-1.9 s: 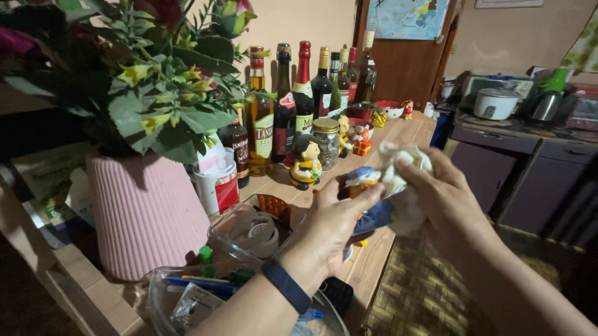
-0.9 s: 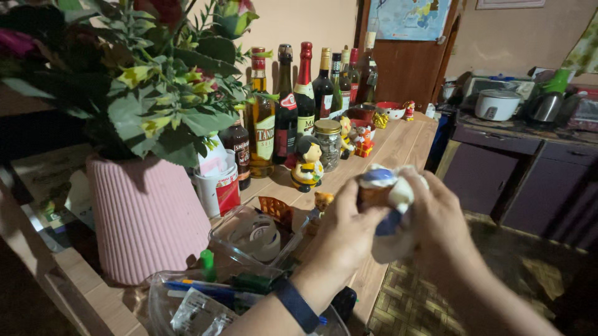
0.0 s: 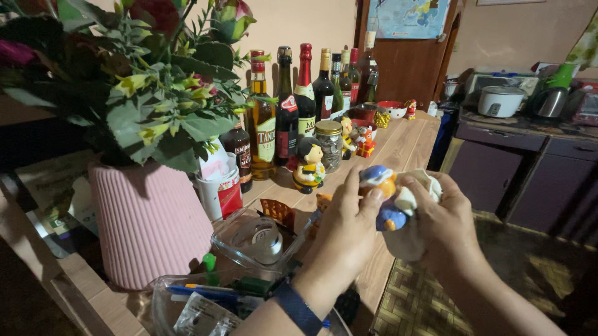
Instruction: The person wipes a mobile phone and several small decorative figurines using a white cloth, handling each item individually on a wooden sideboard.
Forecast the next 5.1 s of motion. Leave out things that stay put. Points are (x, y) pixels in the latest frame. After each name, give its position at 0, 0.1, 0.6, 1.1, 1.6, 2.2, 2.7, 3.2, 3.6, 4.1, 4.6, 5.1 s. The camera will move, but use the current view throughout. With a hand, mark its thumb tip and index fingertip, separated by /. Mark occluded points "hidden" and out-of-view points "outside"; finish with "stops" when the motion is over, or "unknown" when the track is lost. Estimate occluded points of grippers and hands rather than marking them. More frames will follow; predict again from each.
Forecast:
white cloth: (411, 203) (407, 198) (389, 211) (388, 205) (393, 226) (403, 213) (402, 209) (394, 211) (398, 214) (396, 203) (401, 201) (394, 234)
bear figurine with blue hat: (383, 196) (376, 195) (359, 193) (355, 196) (353, 196) (367, 197) (367, 200) (364, 202) (368, 202) (368, 202) (375, 208) (362, 198)
left hand: (381, 188)/(358, 167) (386, 189)/(352, 172) (362, 181)/(349, 177) (358, 168)/(354, 168) (345, 171)/(343, 160) (364, 175)/(359, 156) (360, 176)/(361, 166) (357, 175)/(365, 169) (353, 174)/(356, 185) (362, 179)/(367, 178) (391, 205)/(376, 185) (348, 171)/(357, 175)
right hand: (410, 179)/(407, 178) (403, 178)/(406, 173) (383, 183)/(377, 184) (373, 200)/(368, 181) (375, 216)/(366, 199) (397, 165)/(384, 165) (388, 175)/(386, 171) (388, 189)/(379, 175) (388, 173)/(381, 180) (387, 168)/(378, 172) (391, 162)/(378, 170) (388, 198)/(379, 199)

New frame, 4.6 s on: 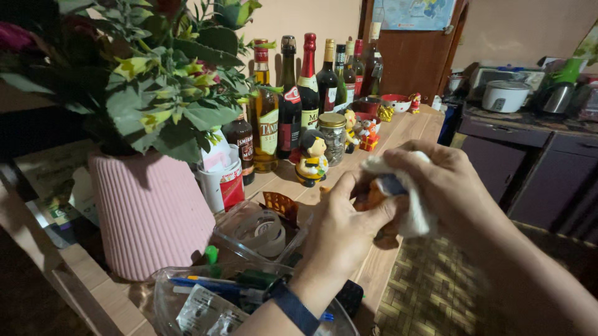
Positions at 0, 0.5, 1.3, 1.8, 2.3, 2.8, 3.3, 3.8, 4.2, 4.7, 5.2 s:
white cloth: (409, 194) (400, 228) (396, 254) (368, 163) (279, 164) (337, 176) (315, 182) (304, 194) (348, 184) (377, 178) (360, 197)
bear figurine with blue hat: (383, 201) (366, 189) hidden hidden (337, 179) (335, 137) (362, 115) (357, 93) (347, 153) (333, 169) (354, 160)
left hand: (400, 198)/(383, 177) (356, 162)/(364, 167) (371, 172)/(363, 168) (343, 161)/(342, 164) (326, 148)/(323, 148) (290, 119)/(288, 119) (300, 100)/(296, 98) (315, 85)/(307, 87) (331, 162)/(318, 146) (318, 186)/(308, 174) (358, 176)/(347, 171)
right hand: (400, 154)/(385, 163) (395, 191)/(386, 192) (398, 216)/(377, 218) (353, 140)/(348, 134) (301, 168)/(297, 159) (320, 154)/(315, 147) (304, 165)/(296, 143) (308, 191)/(294, 187) (354, 190)/(338, 182) (379, 191)/(365, 179) (360, 203)/(353, 192)

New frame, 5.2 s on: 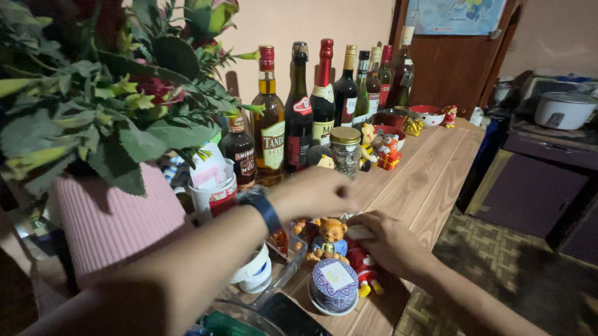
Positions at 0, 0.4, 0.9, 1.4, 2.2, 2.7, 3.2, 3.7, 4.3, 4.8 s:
white cloth: (358, 231) (376, 225) (359, 231) (348, 227) (413, 171) (403, 202) (406, 213) (413, 175) (400, 163) (389, 182)
yellow and black bee figurine: (321, 161) (321, 161) (324, 179) (323, 179) (363, 190) (368, 208) (371, 194) (358, 196) (375, 222) (382, 236)
left hand: (353, 208)/(342, 201) (376, 277)/(375, 265) (341, 175)/(333, 146) (337, 175)/(317, 142) (372, 170)/(356, 155) (381, 195)/(359, 164) (392, 190)/(346, 156) (376, 193)/(358, 159) (393, 229)/(377, 192) (402, 246)/(407, 231)
right hand: (356, 238)/(351, 224) (374, 238)/(368, 220) (371, 245)/(360, 230) (355, 239)/(345, 219) (422, 167)/(413, 148) (398, 189)/(390, 182) (393, 184)/(376, 179) (414, 166)/(403, 159) (385, 156)/(381, 143) (383, 166)/(379, 167)

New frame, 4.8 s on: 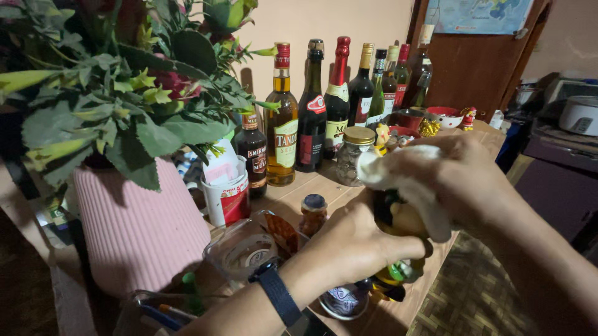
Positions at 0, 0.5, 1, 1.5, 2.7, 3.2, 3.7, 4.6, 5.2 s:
white cloth: (408, 182) (422, 213) (421, 209) (416, 203) (435, 203) (439, 215) (440, 226) (427, 230) (411, 218)
yellow and black bee figurine: (397, 238) (375, 199) (376, 200) (376, 197) (390, 209) (389, 206) (380, 199) stops
left hand: (422, 250)/(427, 234) (393, 186)/(377, 175) (397, 186)/(376, 169) (386, 171)/(368, 156) (396, 181)/(386, 173) (388, 177)/(393, 175) (377, 169)/(384, 169) (369, 166)/(377, 170) (378, 170)/(383, 172)
right hand: (403, 165)/(398, 167) (414, 191)/(401, 190) (414, 194)/(409, 186) (401, 180)/(396, 176) (432, 175)/(425, 165) (427, 180)/(420, 181) (417, 198)/(412, 191) (405, 206)/(406, 194) (398, 231)/(393, 208)

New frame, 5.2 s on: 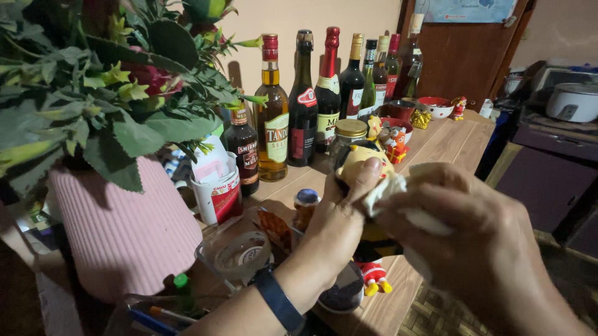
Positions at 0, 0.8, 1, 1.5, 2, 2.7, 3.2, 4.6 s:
white cloth: (404, 210) (438, 238) (448, 241) (449, 219) (446, 200) (451, 217) (452, 210) (436, 236)
yellow and black bee figurine: (371, 196) (375, 198) (383, 200) (386, 203) (396, 209) (398, 215) (388, 209) (377, 200)
left hand: (369, 162)/(374, 164) (363, 161)/(378, 162) (366, 159)/(385, 167) (371, 168)/(385, 172) (386, 173)/(405, 177) (371, 170)/(397, 182) (377, 172)/(397, 188) (362, 164)/(372, 170)
right hand: (390, 224)/(385, 201) (422, 221)/(431, 217) (436, 214)/(436, 209) (435, 196)/(429, 194) (443, 166)/(428, 165) (436, 195)/(430, 181) (445, 182)/(436, 178) (418, 233)/(423, 217)

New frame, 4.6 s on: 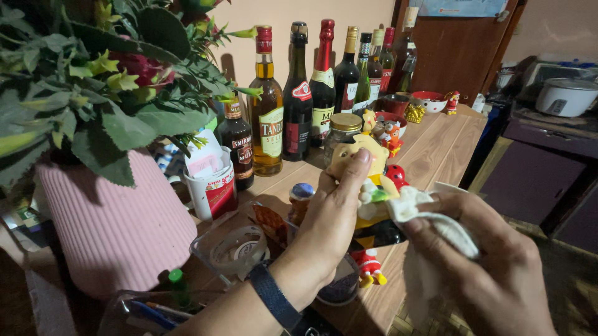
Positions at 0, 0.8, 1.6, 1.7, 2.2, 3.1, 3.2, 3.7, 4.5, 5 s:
white cloth: (432, 229) (431, 232) (444, 222) (444, 216) (439, 210) (461, 191) (463, 189) (454, 200) (445, 207) (469, 239)
yellow and black bee figurine: (374, 194) (374, 192) (390, 206) (391, 207) (388, 210) (414, 234) (410, 228) (402, 230) (396, 212) (402, 209)
left hand: (359, 157)/(368, 164) (366, 158)/(341, 153) (392, 177)/(391, 177) (395, 176)/(396, 176) (390, 179)/(391, 179) (430, 206)/(398, 196) (429, 194)/(401, 187) (413, 200)/(387, 203) (393, 188)/(402, 175) (394, 167)/(406, 163)
right hand: (414, 226)/(419, 211) (425, 202)/(420, 198) (426, 187)/(421, 185) (432, 184)/(425, 180) (430, 177)/(421, 173) (448, 167)/(429, 157) (446, 191)/(426, 156) (438, 184)/(436, 165) (445, 195)/(434, 175) (452, 199)/(441, 185)

